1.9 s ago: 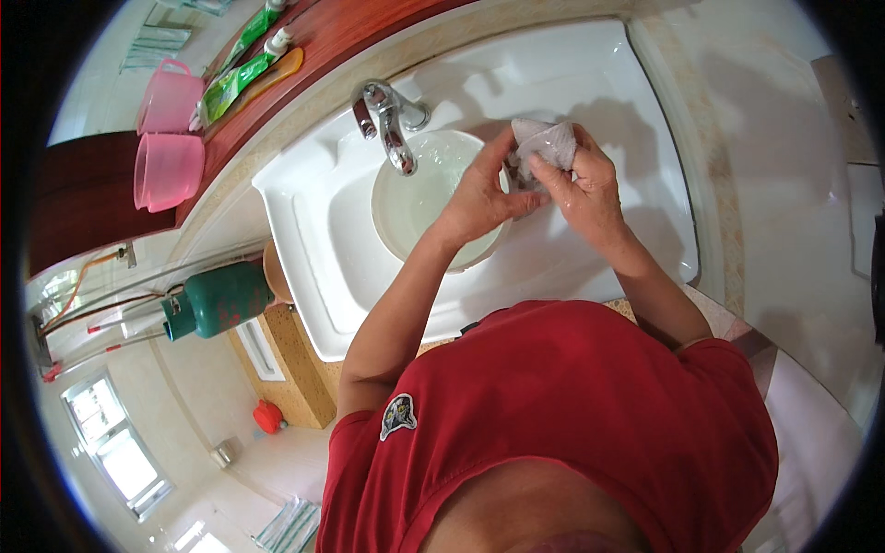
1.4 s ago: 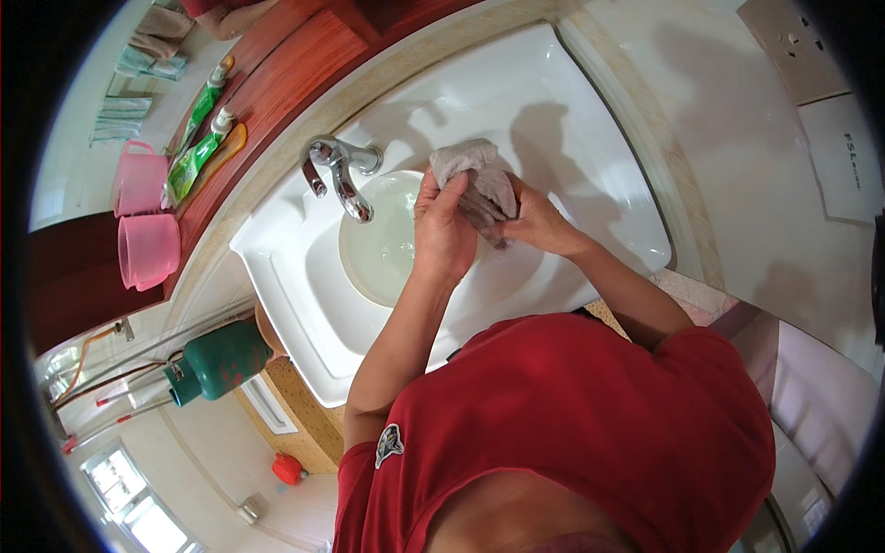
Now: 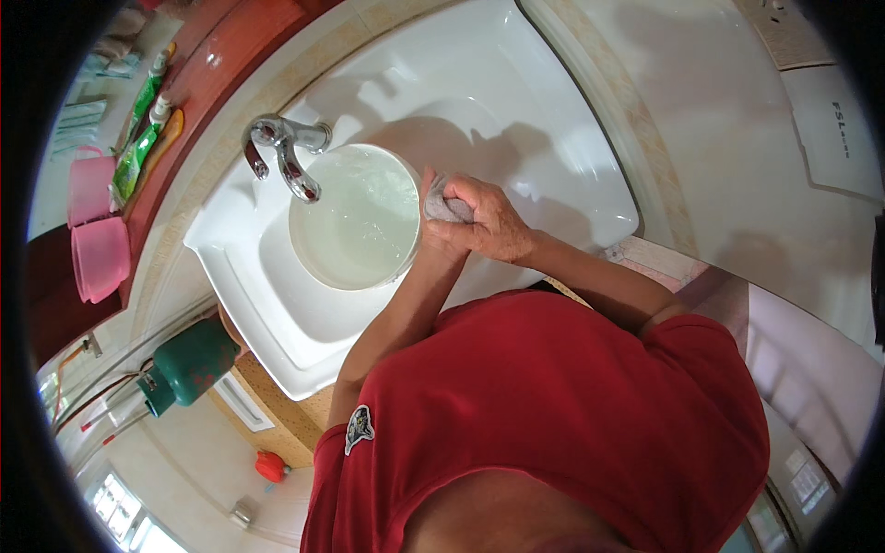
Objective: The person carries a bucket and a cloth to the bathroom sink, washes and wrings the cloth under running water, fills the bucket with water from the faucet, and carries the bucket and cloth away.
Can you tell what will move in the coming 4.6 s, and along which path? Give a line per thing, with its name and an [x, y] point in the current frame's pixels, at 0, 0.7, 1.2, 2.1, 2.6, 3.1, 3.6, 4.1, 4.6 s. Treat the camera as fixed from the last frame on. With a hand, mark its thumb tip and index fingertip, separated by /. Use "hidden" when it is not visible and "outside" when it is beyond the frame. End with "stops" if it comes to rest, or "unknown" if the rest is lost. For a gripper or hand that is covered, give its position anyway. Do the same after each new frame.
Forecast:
gray cloth: [445, 203] [461, 151] [464, 163] [464, 169] [465, 176] [466, 186] [472, 187] [485, 174] [454, 158]
left hand: [426, 171]/[453, 175] [463, 181]/[467, 177] [334, 220]/[342, 220] [364, 207]/[372, 197] [413, 139]/[437, 137] [448, 187]/[469, 183] [455, 174]/[468, 164] [478, 183]/[478, 172] [408, 142]/[412, 130]
right hand: [434, 222]/[445, 196] [452, 122]/[460, 110] [461, 147]/[463, 126] [464, 147]/[458, 132] [459, 140]/[453, 130] [458, 169]/[455, 151] [459, 149]/[460, 143] [508, 153]/[476, 144] [481, 133]/[473, 117]

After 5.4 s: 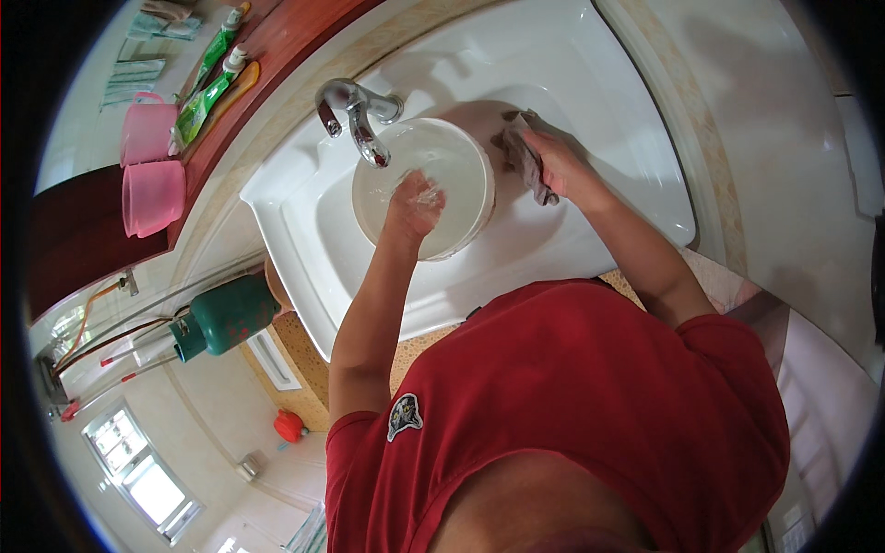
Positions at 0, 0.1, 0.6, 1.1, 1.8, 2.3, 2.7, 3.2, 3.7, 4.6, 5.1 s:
gray cloth: [527, 159] [524, 159] [510, 144] [335, 188] [453, 192] [380, 184] [399, 188] [385, 238] [385, 183] [539, 159] [548, 154]
left hand: [414, 168]/[427, 169] [429, 151]/[448, 149] [407, 173]/[421, 165] [382, 199]/[395, 188] [381, 217]/[392, 201] [377, 187]/[413, 174] [370, 192]/[408, 180] [387, 184]/[418, 175] [321, 188]/[392, 153] [550, 145]/[558, 150] [554, 149]/[580, 149]
right hand: [524, 129]/[511, 135] [522, 127]/[508, 132] [501, 125]/[498, 127] [278, 59]/[268, 73] [458, 206]/[461, 198] [306, 201]/[312, 198] [423, 211]/[423, 211] [350, 274]/[371, 262] [412, 122]/[405, 126] [494, 125]/[493, 109] [522, 118]/[505, 85]

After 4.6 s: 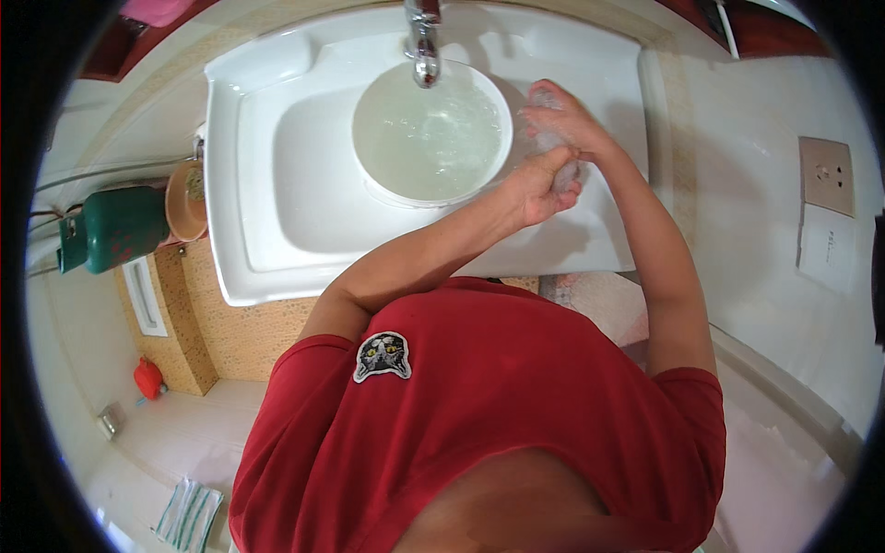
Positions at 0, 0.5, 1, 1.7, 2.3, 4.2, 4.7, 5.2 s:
gray cloth: [556, 155] [572, 153] [616, 162] [549, 158] [612, 158] [512, 164] [318, 186] [291, 152]
left hand: [577, 147]/[576, 155] [587, 152]/[600, 161] [599, 124]/[636, 131] [574, 168]/[560, 164] [618, 148]/[637, 174] [523, 209]/[518, 183] [324, 174]/[335, 164] [289, 149]/[318, 116]
right hand: [529, 109]/[531, 95] [571, 115]/[555, 82] [666, 107]/[644, 68] [527, 109]/[523, 105] [633, 109]/[585, 77] [536, 135]/[542, 103] [487, 137]/[499, 107] [495, 141]/[496, 108]

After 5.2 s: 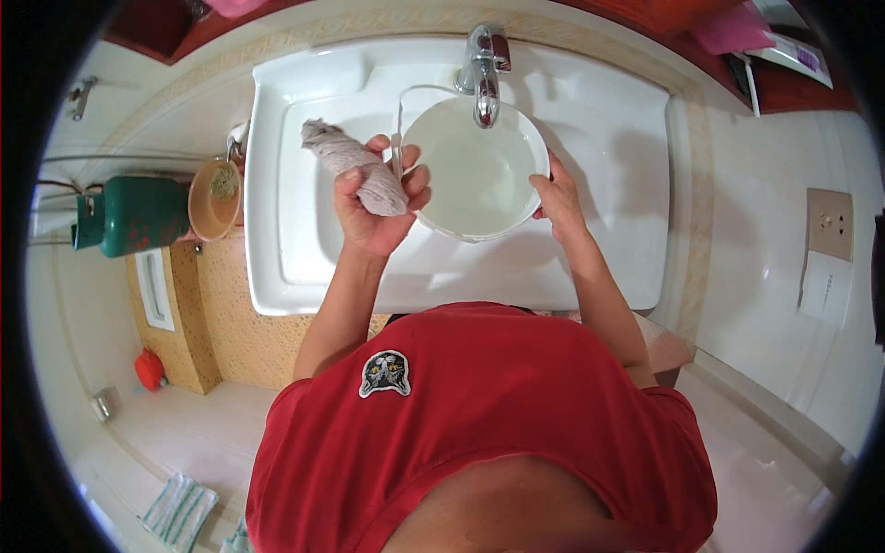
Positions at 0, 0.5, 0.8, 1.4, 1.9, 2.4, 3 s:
gray cloth: [357, 169] [423, 115] [402, 111] [288, 121] [449, 176] outside hidden
small white bucket: [474, 169] [487, 168] [467, 179] [393, 199] [463, 264] [531, 476] hidden
left hand: [356, 166]/[385, 137] [400, 107]/[431, 99] [378, 101]/[419, 91] [245, 96]/[310, 81] [380, 83]/[531, 147] outside/[681, 551] unknown
right hand: [536, 179]/[537, 148] [532, 178]/[528, 146] [512, 179]/[498, 154] [453, 203]/[447, 161] [502, 268]/[531, 213] [536, 387]/[592, 366] [462, 473]/[522, 493]

